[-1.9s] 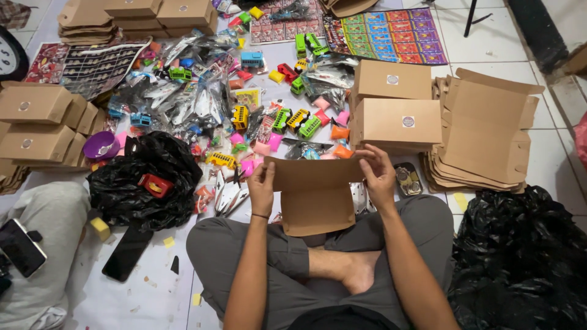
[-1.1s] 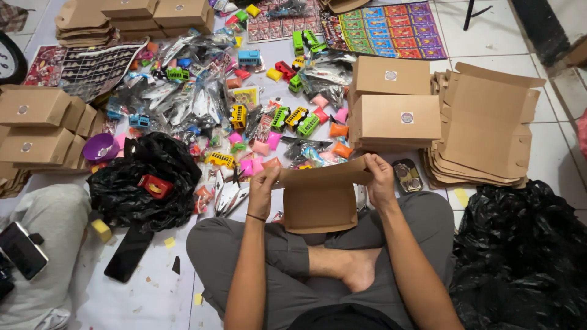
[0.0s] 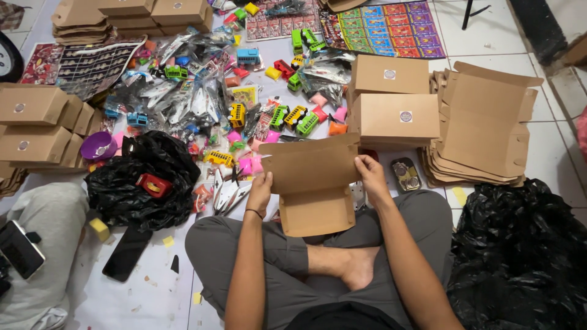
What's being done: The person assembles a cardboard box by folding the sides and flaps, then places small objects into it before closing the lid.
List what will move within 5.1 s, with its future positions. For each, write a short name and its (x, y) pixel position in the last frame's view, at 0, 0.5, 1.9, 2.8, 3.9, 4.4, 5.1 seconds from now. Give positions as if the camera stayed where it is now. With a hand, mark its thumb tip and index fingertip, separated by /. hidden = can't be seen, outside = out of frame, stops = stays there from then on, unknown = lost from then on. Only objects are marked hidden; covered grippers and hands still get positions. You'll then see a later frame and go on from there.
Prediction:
brown cardboard box with open lid: (314, 185) (313, 185) (313, 187) (301, 187) stops
left hand: (274, 169)/(277, 170) (266, 169)/(271, 171) (264, 166)/(255, 165) (351, 156)/(352, 151) (348, 166)/(343, 166) (352, 168)/(345, 167) (343, 164)/(341, 163)

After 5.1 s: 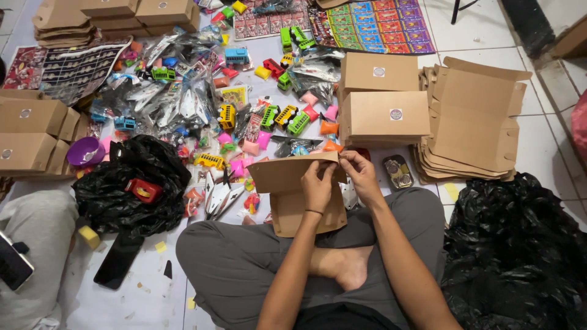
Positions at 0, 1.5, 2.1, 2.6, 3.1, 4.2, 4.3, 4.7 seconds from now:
brown cardboard box with open lid: (293, 192) (293, 193) (310, 193) (302, 193) stops
left hand: (335, 163)/(333, 162) (332, 169)/(332, 165) (338, 175)/(333, 167) unknown

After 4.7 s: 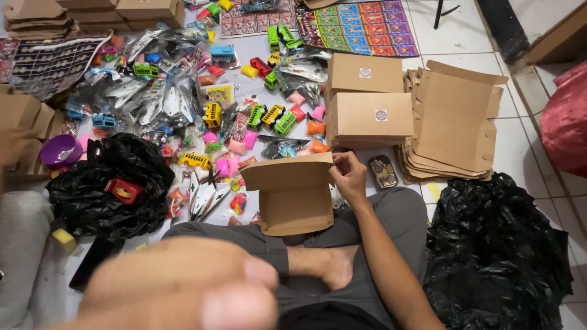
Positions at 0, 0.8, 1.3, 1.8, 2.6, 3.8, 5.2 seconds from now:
brown cardboard box with open lid: (293, 192) (297, 189) (295, 190) (305, 187) (307, 192) (307, 193) (295, 193)
left hand: (216, 281)/(122, 172) (247, 165)/(247, 158) (254, 166)/(253, 161) (259, 171)/(257, 167) (267, 175)/(265, 172) (270, 184)/(270, 176) (259, 181)/(256, 160)
right hand: (332, 166)/(335, 164) (336, 156)/(341, 153) (315, 158)/(317, 155) (269, 168)/(270, 171) (271, 176)/(272, 178) (274, 179)/(274, 176) (288, 187)/(288, 184)

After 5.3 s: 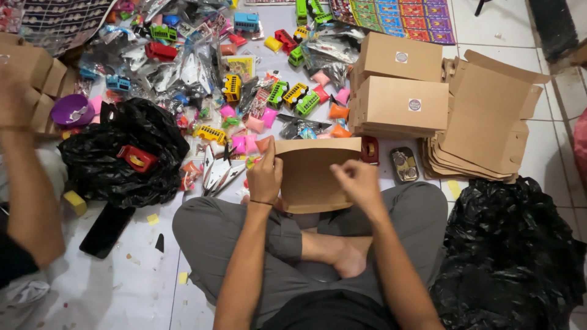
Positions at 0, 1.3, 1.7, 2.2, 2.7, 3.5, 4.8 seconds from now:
brown cardboard box with open lid: (315, 175) (321, 178) (326, 179) stops
small black plastic bag: hidden hidden hidden (504, 240) (511, 239) (437, 197) (384, 234)
left hand: (274, 160)/(272, 138) (291, 169)/(286, 146) (293, 162)/(278, 135) (296, 161)/(269, 127) (294, 162)/(265, 128) (333, 219)/(312, 184) (354, 265)/(364, 233)
right hand: (330, 169)/(333, 173) (401, 170)/(404, 167) (464, 233)/(488, 223) (478, 230)/(499, 228) (515, 247)/(522, 241) (462, 215)/(470, 221) (402, 258)/(409, 258)

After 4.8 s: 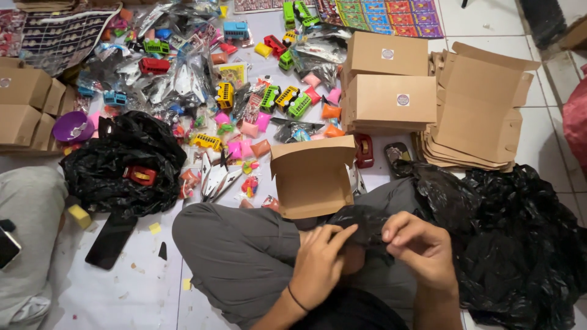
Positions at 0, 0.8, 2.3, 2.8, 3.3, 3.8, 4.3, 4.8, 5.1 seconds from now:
small black plastic bag: (371, 225) (331, 253) (381, 222) (378, 222) (365, 224) (345, 214) (342, 215) (344, 221) (342, 226)
small orange packet: (271, 204) (271, 204) hidden hidden (265, 192) (275, 191) (380, 197) (370, 180) (368, 188)
left hand: (346, 257)/(354, 226) (296, 242)/(306, 236) (271, 203)/(271, 194) (276, 207)/(273, 196) (262, 198)/(256, 194) (280, 205)/(272, 192) (329, 212)/(325, 197) (326, 217)/(314, 191) (328, 209)/(323, 199)
right hand: (388, 246)/(395, 246) (378, 219)/(372, 215) (404, 183)/(391, 178) (402, 181)/(391, 175) (397, 185)/(392, 179) (369, 187)/(388, 168) (377, 190)/(371, 187) (359, 184)/(364, 183) (357, 196)/(362, 194)

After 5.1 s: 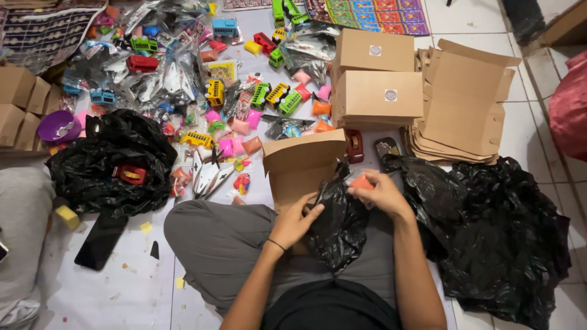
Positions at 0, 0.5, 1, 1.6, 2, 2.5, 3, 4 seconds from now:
small black plastic bag: (337, 222) (337, 222) (336, 190) (309, 204) (300, 205) (347, 219) (353, 212) (371, 218)
small orange packet: (361, 183) (372, 189) (404, 217) (380, 227) hidden hidden hidden hidden
left hand: (322, 205)/(317, 195) (309, 204)/(316, 203) (275, 197)/(268, 185) (299, 208)/(300, 204) (335, 238)/(337, 218) (373, 269)/(388, 257) (366, 270)/(366, 250) (313, 211)/(300, 188)
right hand: (350, 192)/(355, 190) (359, 200)/(364, 193) (386, 222)/(393, 216) (375, 230)/(368, 219) (331, 219)/(337, 230) (342, 217)/(348, 220) (361, 247)/(365, 250) (377, 246)/(378, 245)

